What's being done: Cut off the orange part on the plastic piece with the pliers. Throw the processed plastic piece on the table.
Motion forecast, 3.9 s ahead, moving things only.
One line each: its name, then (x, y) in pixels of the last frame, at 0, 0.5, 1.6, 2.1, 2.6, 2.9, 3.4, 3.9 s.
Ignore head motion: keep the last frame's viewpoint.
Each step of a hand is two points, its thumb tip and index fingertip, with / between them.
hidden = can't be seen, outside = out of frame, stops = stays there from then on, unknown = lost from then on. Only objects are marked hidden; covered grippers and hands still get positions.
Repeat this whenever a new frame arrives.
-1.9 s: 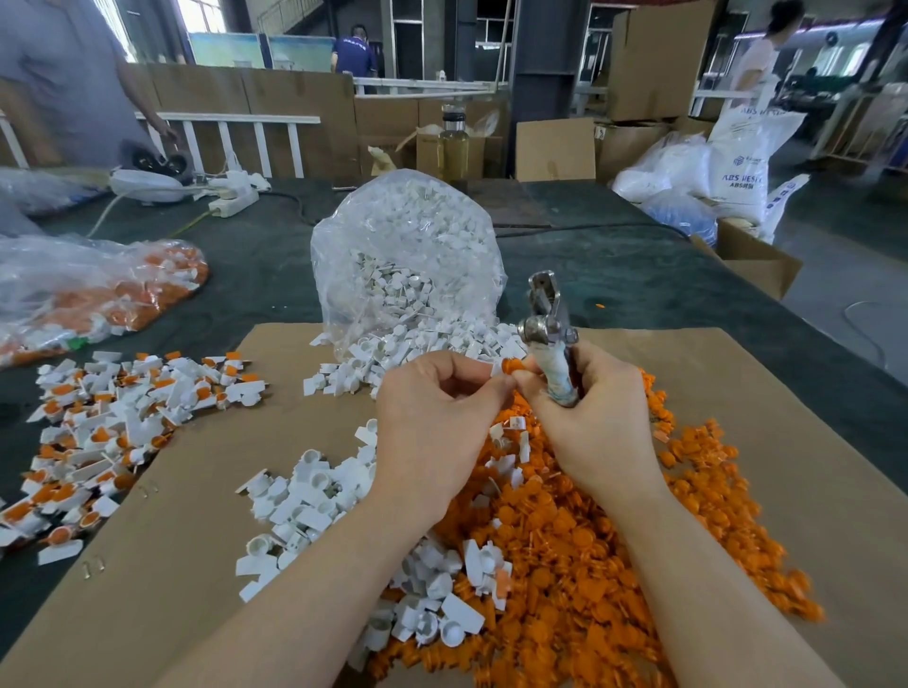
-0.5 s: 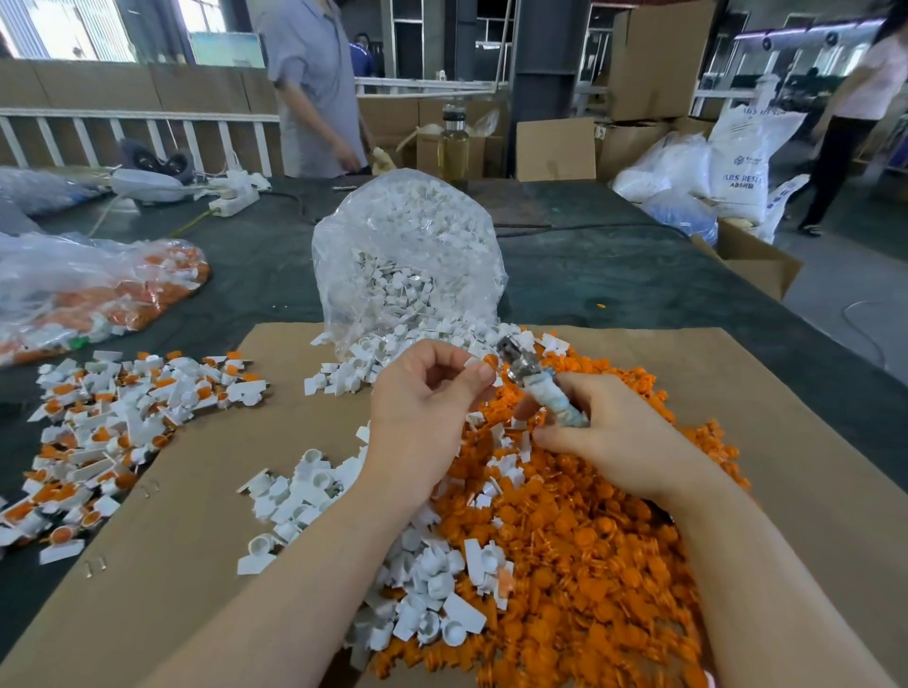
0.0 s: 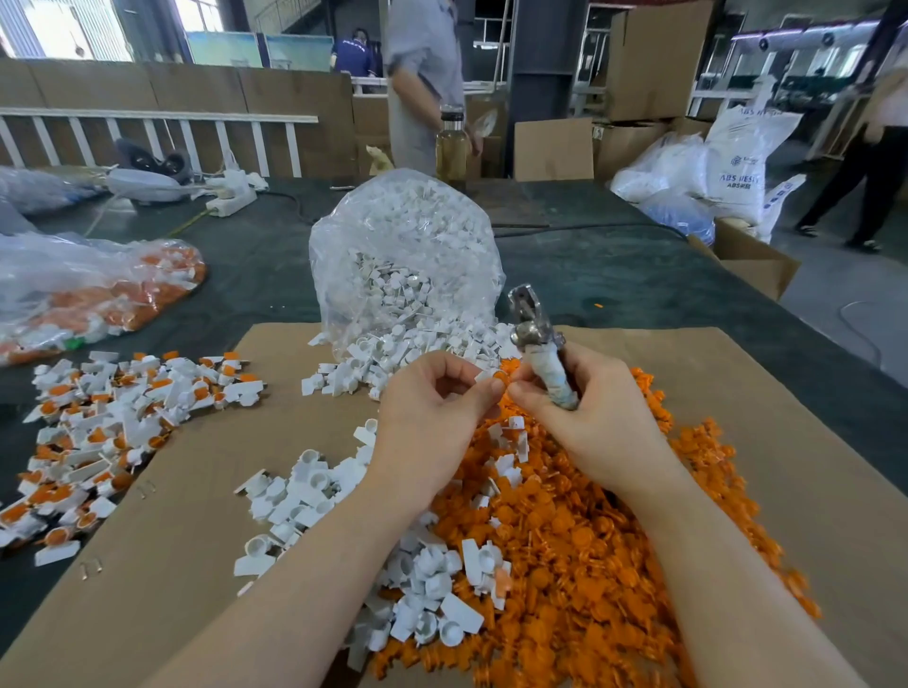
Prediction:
metal pliers with taped handle: (542, 355) (540, 358) (532, 393) (560, 371) (546, 391) (533, 400) (543, 371) (543, 350)
white and orange plastic piece: (494, 374) (497, 375) (477, 364) (282, 355) hidden hidden hidden hidden
left hand: (498, 380)/(486, 386) (506, 379)/(492, 388) (482, 371)/(477, 371) (285, 349)/(296, 346) (198, 366)/(224, 363) (373, 386)/(371, 382) (383, 390)/(376, 398) (482, 374)/(471, 376)
right hand: (506, 384)/(516, 378) (506, 383)/(514, 375) (534, 431)/(525, 434) (550, 395)/(575, 408) (560, 416)/(572, 417) (545, 422)/(552, 422) (531, 401)/(546, 406) (515, 378)/(520, 377)

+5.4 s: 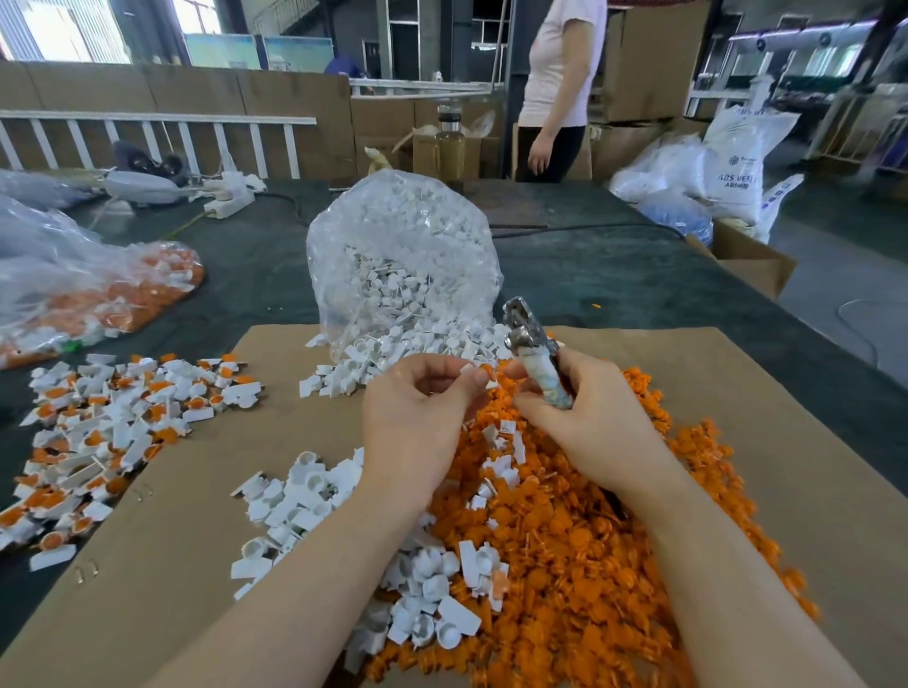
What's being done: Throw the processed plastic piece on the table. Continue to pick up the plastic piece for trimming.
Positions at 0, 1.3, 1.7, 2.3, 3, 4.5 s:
metal pliers with taped handle: (535, 357) (519, 384) (529, 371) (512, 396) (589, 359) (484, 388)
white and orange plastic piece: (478, 370) (478, 354) (225, 376) hidden hidden hidden
left hand: (483, 368)/(472, 368) (474, 356)/(470, 352) (235, 397)/(237, 395) (518, 352)/(500, 366) (452, 423)/(397, 393) (459, 388)/(443, 383)
right hand: (515, 390)/(508, 375) (514, 421)/(504, 420) (521, 402)/(527, 405) (519, 424)/(525, 408) (611, 412)/(633, 393) (491, 417)/(500, 416)

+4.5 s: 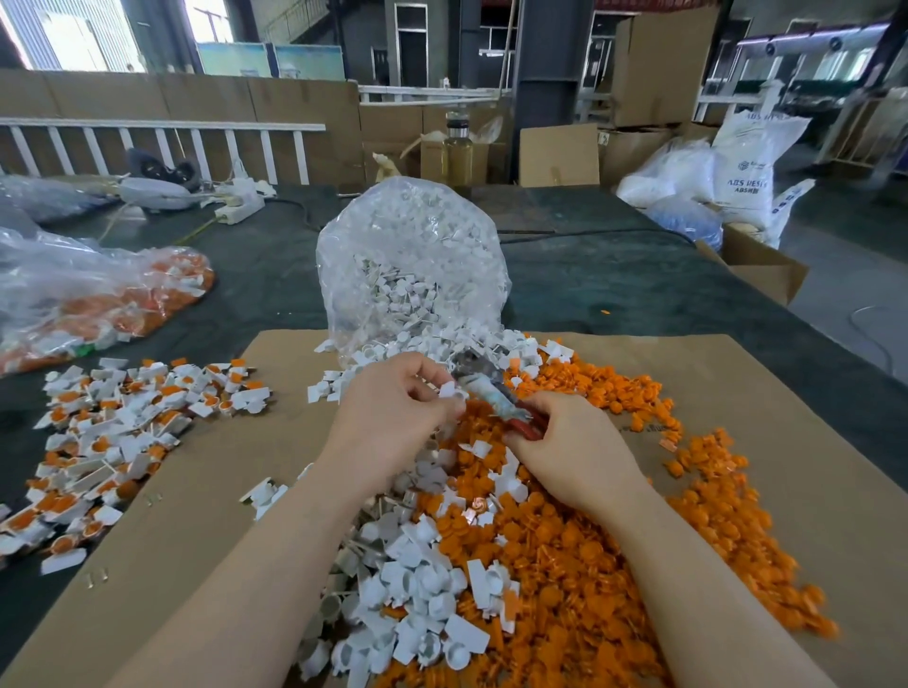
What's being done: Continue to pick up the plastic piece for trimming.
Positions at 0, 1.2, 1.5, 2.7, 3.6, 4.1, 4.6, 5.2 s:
metal pliers with taped handle: (492, 394) (498, 396) (494, 397) (528, 341) (544, 326) (537, 329) (540, 334) (530, 346)
small white plastic piece: (450, 390) (468, 390) (446, 372) (497, 398) (493, 377) (495, 379) (481, 374) (506, 386)
left hand: (468, 394)/(452, 389) (475, 394)/(461, 397) (454, 372)/(438, 376) (495, 390)/(485, 393) (495, 386)/(491, 382) (497, 389)/(492, 377) (488, 386)/(476, 363) (508, 396)/(504, 390)
right hand: (499, 423)/(509, 423) (507, 427)/(520, 431) (498, 424)/(513, 433) (505, 393)/(509, 388) (513, 369)/(516, 365) (512, 368)/(523, 364) (530, 377)/(535, 376) (505, 386)/(519, 393)

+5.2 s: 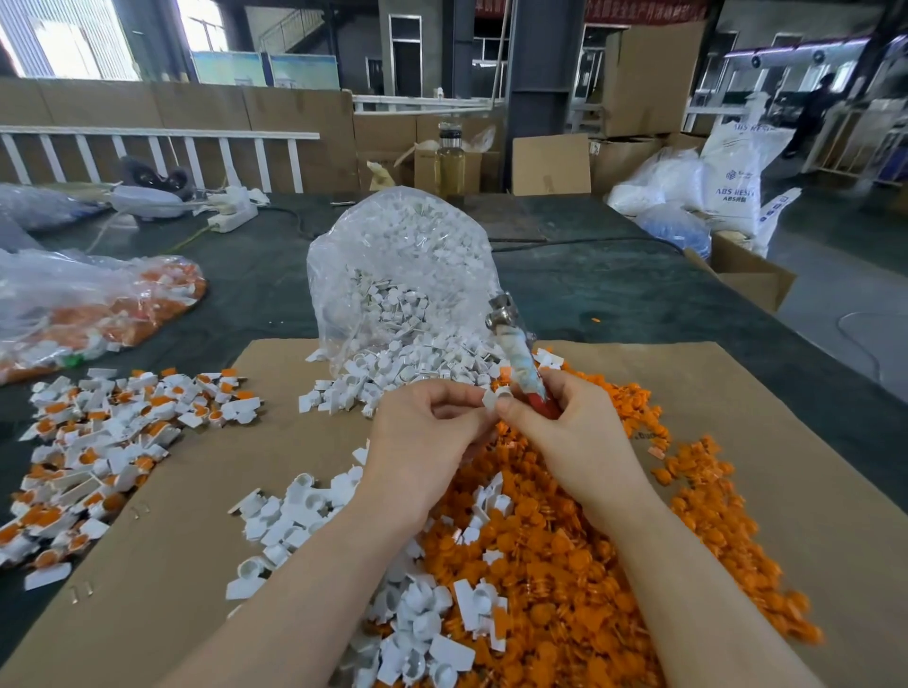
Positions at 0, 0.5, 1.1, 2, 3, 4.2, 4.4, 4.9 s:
metal pliers with taped handle: (519, 357) (616, 328) (615, 332) (524, 413) (535, 347) (513, 367) (509, 387) (504, 398)
small white plastic piece: (495, 399) (608, 370) stops
white and orange plastic piece: hidden hidden hidden (474, 460) (479, 387) (463, 377) (453, 364) (452, 364)
left hand: (498, 408)/(494, 401) (492, 408)/(490, 400) (455, 388)/(457, 383) (475, 455)/(477, 450) (490, 399)/(482, 399) (465, 371)/(456, 377) (451, 361)/(448, 364) (453, 364)/(450, 367)
right hand: (495, 398)/(508, 405) (609, 364)/(631, 369) (622, 368)/(627, 374) (540, 444)/(551, 442) (506, 384)/(517, 387) (499, 430)/(496, 416) (506, 450)/(500, 434) (514, 452)/(495, 460)

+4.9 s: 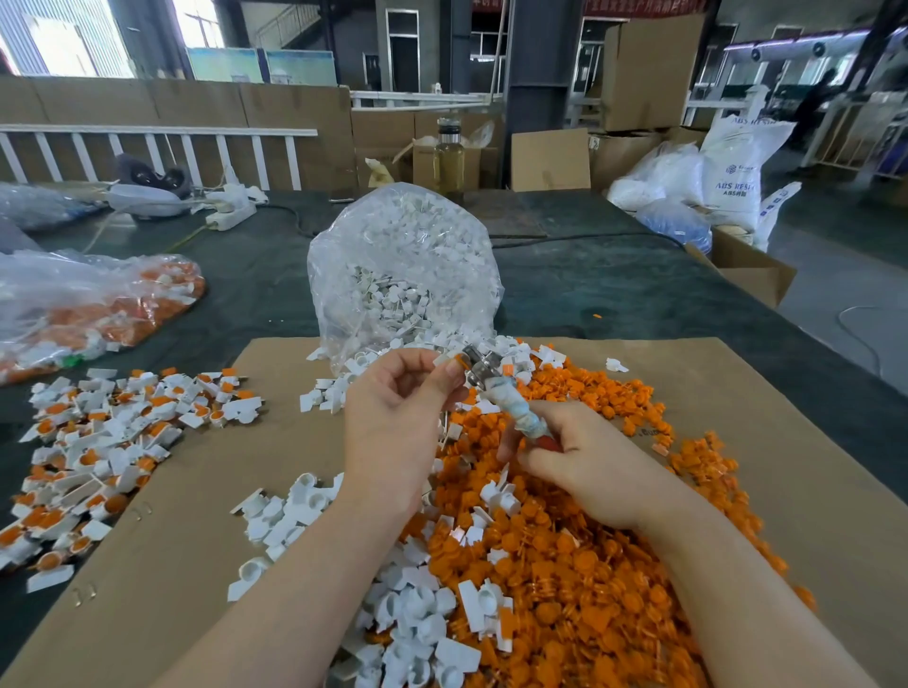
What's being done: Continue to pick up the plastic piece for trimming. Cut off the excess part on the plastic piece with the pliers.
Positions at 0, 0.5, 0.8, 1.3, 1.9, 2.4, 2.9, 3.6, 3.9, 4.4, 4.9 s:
metal pliers with taped handle: (506, 396) (515, 391) (542, 385) (517, 405) (527, 392) (555, 347) (533, 348) (531, 356) (536, 344) (545, 348) (507, 392)
white and orange plastic piece: (454, 362) (319, 357) hidden hidden hidden hidden hidden hidden hidden hidden hidden
white and orange plastic piece: hidden hidden hidden hidden (459, 421) (456, 392) (481, 387) (499, 415) (490, 400) (474, 384) (456, 366)
left hand: (455, 361)/(452, 365) (327, 360)/(336, 362) (208, 441)/(242, 427) (468, 416)/(449, 413) (467, 412)/(456, 404) (485, 395)/(461, 380) (485, 394)/(476, 378) (494, 416)/(507, 412) (496, 398)/(492, 399) (478, 382)/(467, 385) (458, 368)/(454, 366)
right hand: (517, 450)/(498, 459) (526, 421)/(513, 389) (550, 413)/(558, 421) (525, 433)/(534, 422) (511, 427)/(535, 422) (516, 405)/(526, 389) (506, 397)/(503, 372) (505, 405)/(520, 380) (507, 394)/(517, 369) (511, 385)/(513, 373) (500, 428)/(495, 421)

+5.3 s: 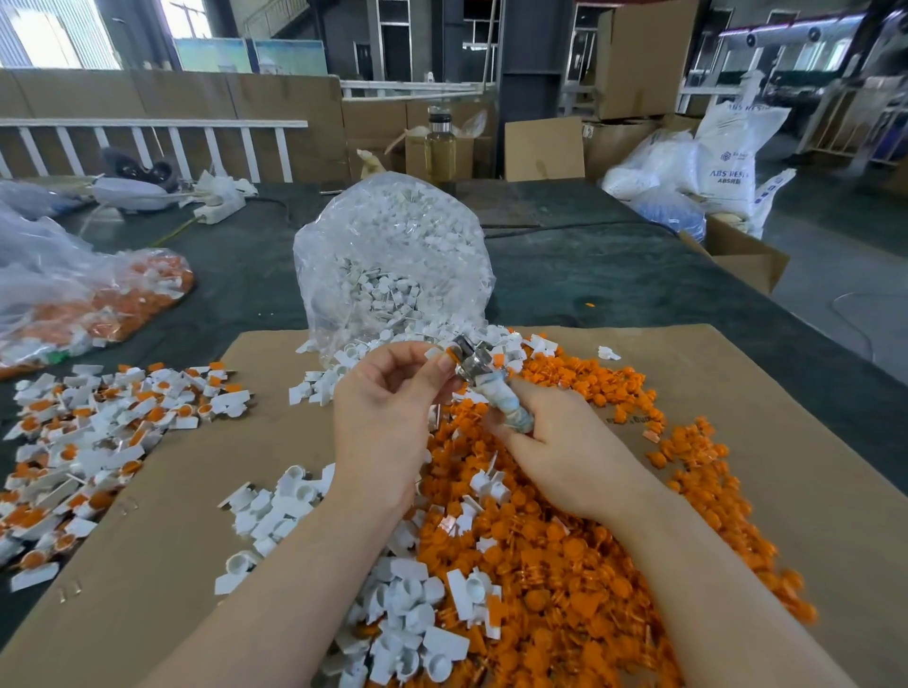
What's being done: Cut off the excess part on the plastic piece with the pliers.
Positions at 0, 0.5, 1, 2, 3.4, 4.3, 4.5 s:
metal pliers with taped handle: (494, 386) (503, 381) (536, 384) (527, 375) (525, 351) stops
white and orange plastic piece: (445, 353) (371, 342) hidden hidden hidden hidden hidden
white and orange plastic piece: hidden hidden hidden (438, 465) (470, 382) (486, 371) (484, 372)
left hand: (447, 357)/(444, 355) (382, 353)/(382, 351) (210, 459)/(182, 441) (420, 451)/(392, 449) (481, 391)/(472, 383) (491, 381)/(480, 376) (491, 379)/(481, 377)
right hand: (478, 415)/(493, 429) (492, 404)/(507, 411) (540, 412)/(550, 414) (523, 406)/(532, 390) (493, 385)/(499, 371) (495, 369)/(511, 377) (494, 374)/(509, 379)

